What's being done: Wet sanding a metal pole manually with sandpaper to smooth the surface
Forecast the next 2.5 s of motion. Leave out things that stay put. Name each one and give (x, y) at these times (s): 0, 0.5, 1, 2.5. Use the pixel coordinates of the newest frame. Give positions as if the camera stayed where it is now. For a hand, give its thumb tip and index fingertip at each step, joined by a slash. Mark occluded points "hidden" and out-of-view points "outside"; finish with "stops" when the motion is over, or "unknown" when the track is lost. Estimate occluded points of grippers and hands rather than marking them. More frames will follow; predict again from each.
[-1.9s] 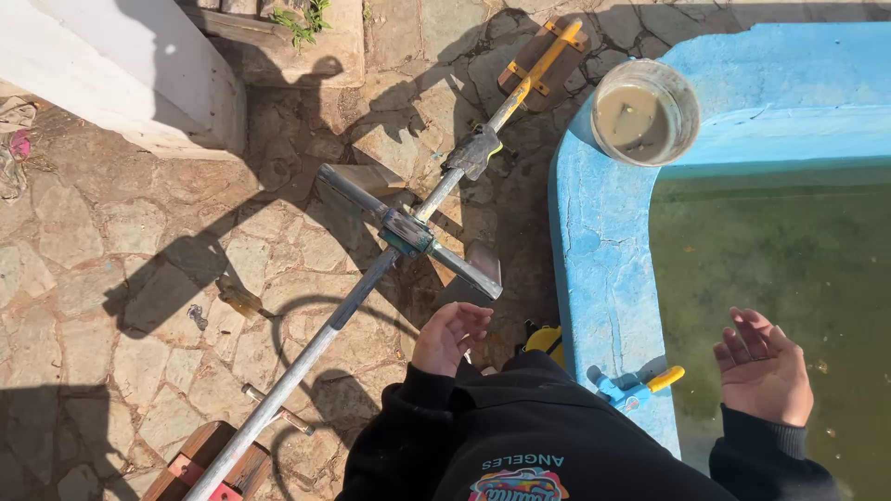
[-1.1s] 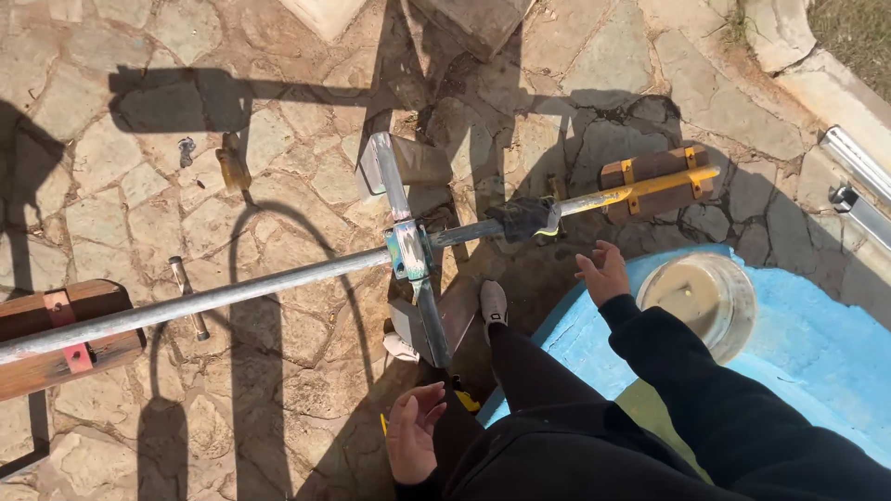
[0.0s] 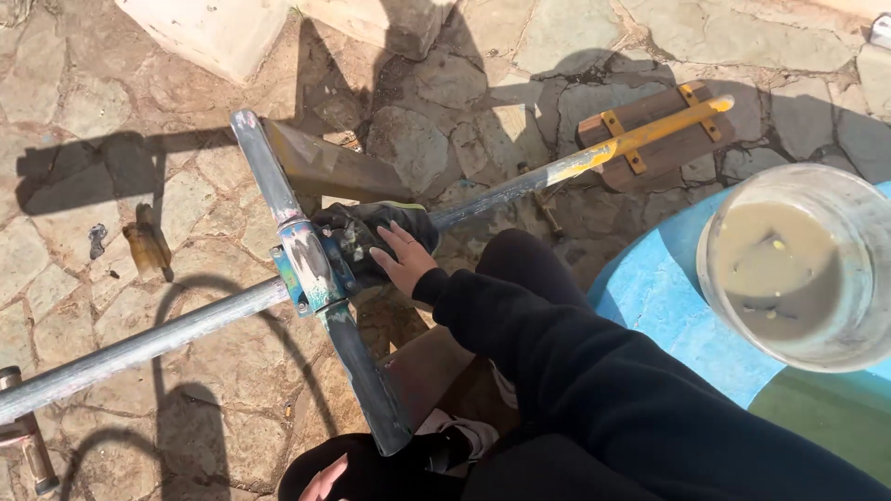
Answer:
right hand: (373, 252)/(377, 230) (712, 266)/(736, 249) (747, 264)/(754, 253) (848, 218)/(845, 221)

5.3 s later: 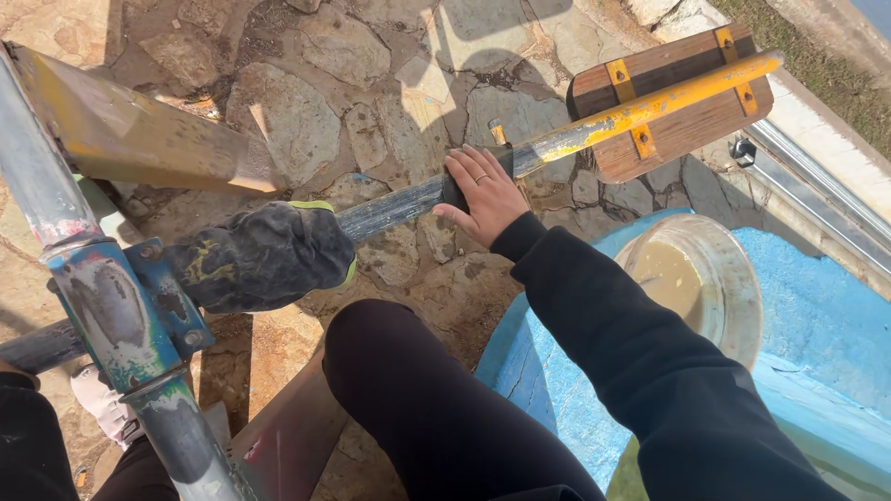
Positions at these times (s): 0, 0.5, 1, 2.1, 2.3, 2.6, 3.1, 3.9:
dark sandpaper sheet: (473, 178) (510, 164) (525, 174) (508, 174) (575, 148) (485, 192) (543, 165) (501, 175)
metal seesaw pole with wooden seats: hidden hidden (118, 313) (95, 328) (95, 325) (95, 321) (96, 325) (104, 320)
right hand: (446, 199)/(465, 152) (472, 184)/(495, 146) (491, 190)/(537, 158) (482, 167)/(541, 164) (543, 140)/(594, 147) (456, 193)/(521, 183) (509, 160)/(570, 156) (472, 187)/(528, 156)

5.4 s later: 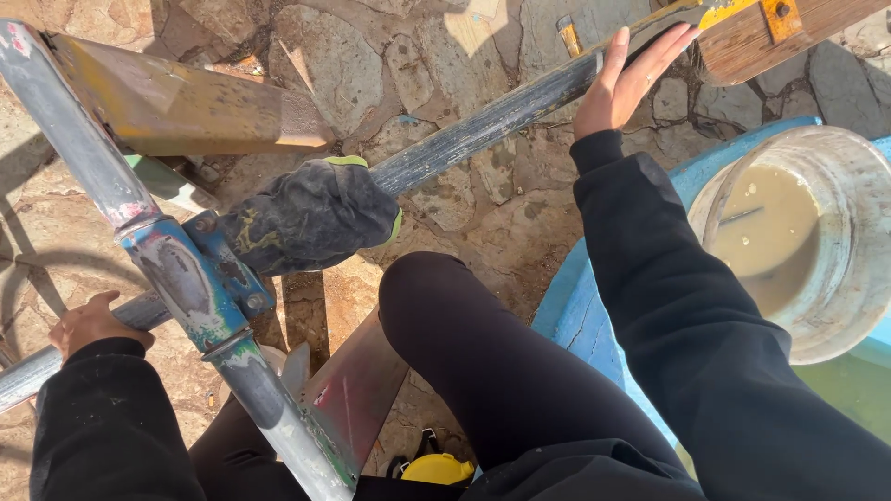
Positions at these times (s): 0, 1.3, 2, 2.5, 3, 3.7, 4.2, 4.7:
dark sandpaper sheet: (647, 39) (629, 44) (547, 100) (625, 36) outside (521, 102) (480, 130) (454, 151)
metal seesaw pole with wooden seats: (192, 281) (190, 279) (189, 279) (191, 280) (199, 272) (206, 272) (210, 266) (213, 265)
left hand: (148, 338)/(113, 293) (140, 341)/(109, 297) (145, 339)/(110, 292) (157, 339)/(120, 290) (155, 336)/(116, 291) (151, 340)/(121, 295) (166, 331)/(134, 287) (157, 334)/(130, 292)
right hand: (611, 46)/(673, 32) (575, 58)/(649, 36) (516, 102)/(587, 91) (577, 46)/(661, 21) (639, 9)/outside (476, 111)/(517, 117) (431, 182)/(451, 100) (408, 210)/(441, 118)

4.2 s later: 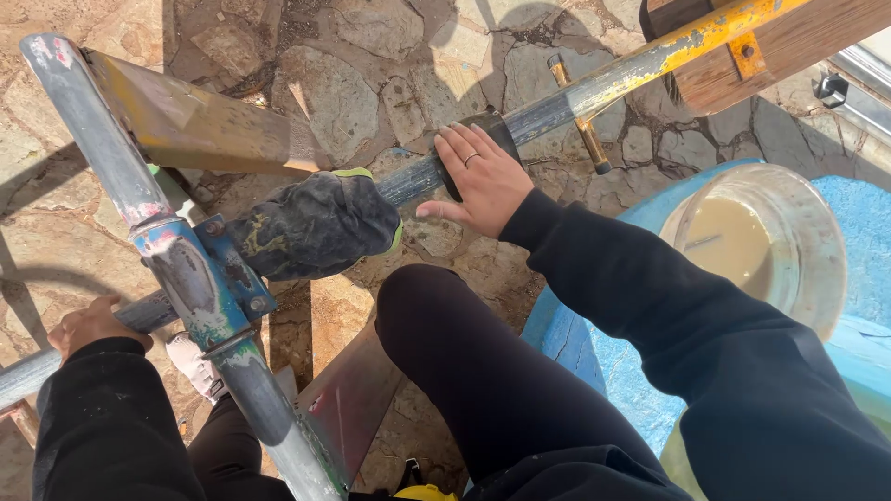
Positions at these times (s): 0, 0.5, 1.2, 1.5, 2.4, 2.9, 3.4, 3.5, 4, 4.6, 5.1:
dark sandpaper sheet: (476, 153) (452, 170) (609, 101) (607, 89) (556, 121) (623, 84) (570, 115) (537, 143) (593, 99) (636, 73) (555, 116)
metal seesaw pole with wooden seats: (199, 281) (205, 278) (181, 297) (169, 301) (162, 304) (165, 301) (162, 301) (166, 301) (159, 303) (176, 296) (177, 297)
left hand: (147, 345)/(118, 299) (140, 345)/(117, 301) (133, 357)/(106, 309) (136, 351)/(107, 302) (135, 347)/(104, 295) (133, 352)/(100, 299) (135, 352)/(100, 301) (136, 354)/(102, 305) (135, 352)/(101, 301) (132, 353)/(114, 305) (126, 353)/(109, 307)
right hand: (431, 196)/(450, 128) (408, 222)/(442, 141) (571, 99)/(625, 98) (582, 87)/(641, 82) (523, 150)/(577, 100) (579, 95)/(635, 84) (535, 134)/(596, 115) (495, 168)/(557, 134) (551, 115)/(601, 71) (596, 79)/(651, 67) (507, 137)/(570, 102)

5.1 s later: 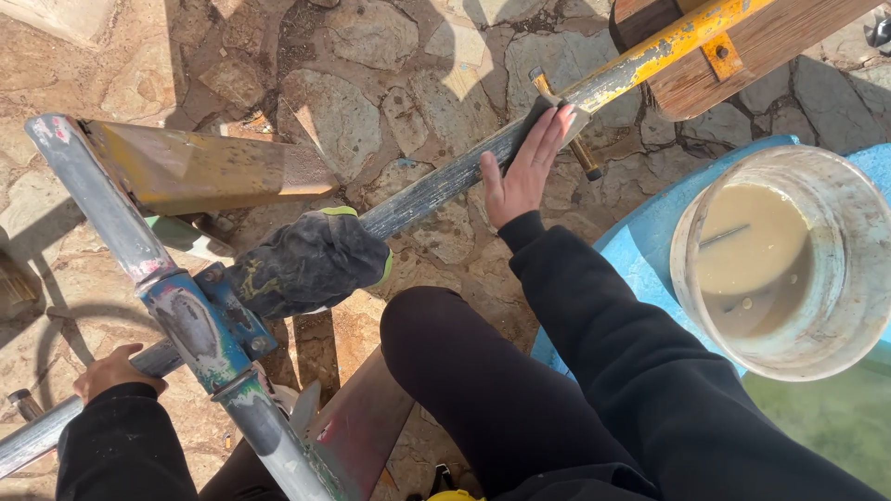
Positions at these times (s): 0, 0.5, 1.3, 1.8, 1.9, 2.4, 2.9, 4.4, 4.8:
dark sandpaper sheet: (535, 128) (493, 160) (526, 130) (470, 164) (593, 93) (656, 62) (643, 55) (513, 140) (558, 116)
metal seesaw pole with wooden seats: (202, 328) (203, 326) (220, 310) (226, 312) (222, 312) (211, 317) (211, 315) (218, 320) (212, 324)
right hand: (486, 156)/(550, 110) (451, 224)/(488, 138) (447, 137)/(499, 136) (439, 205)/(454, 142) (546, 111)/(583, 63) (587, 75)/(614, 50) (558, 80)/(592, 73) (493, 138)/(549, 104) (551, 93)/(599, 111)

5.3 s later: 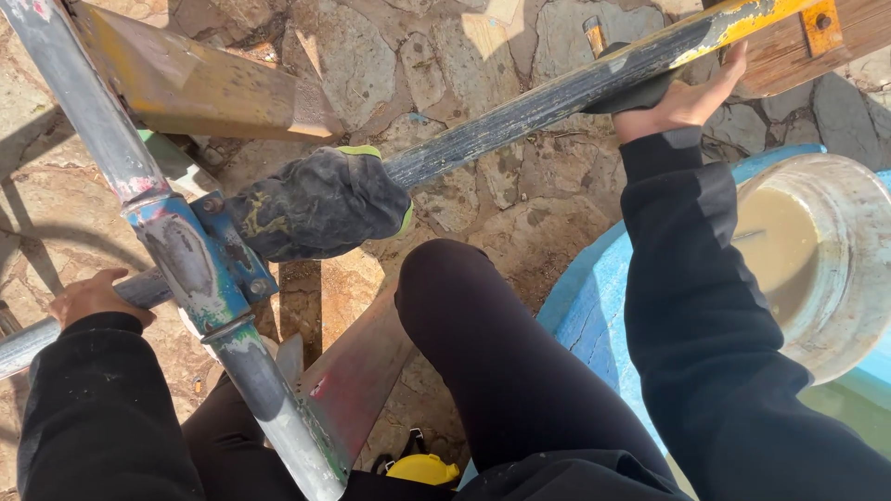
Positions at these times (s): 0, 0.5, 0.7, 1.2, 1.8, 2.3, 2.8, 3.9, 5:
dark sandpaper sheet: (629, 84) (575, 108) (630, 82) (549, 119) (529, 132) (670, 80) (676, 66) (602, 83) (568, 124)
metal seesaw pole with wooden seats: (195, 262) (203, 270) (207, 265) (216, 258) (217, 257) (209, 256) (204, 259) (200, 254) (212, 261)
right hand: (737, 53)/(677, 29) (694, 62)/(602, 56) (737, 58)/(693, 37) (658, 88)/(620, 77) (640, 84)/(571, 77) (796, 48)/(803, 10) (702, 61)/outside (724, 48)/(667, 28) (661, 92)/(621, 64)

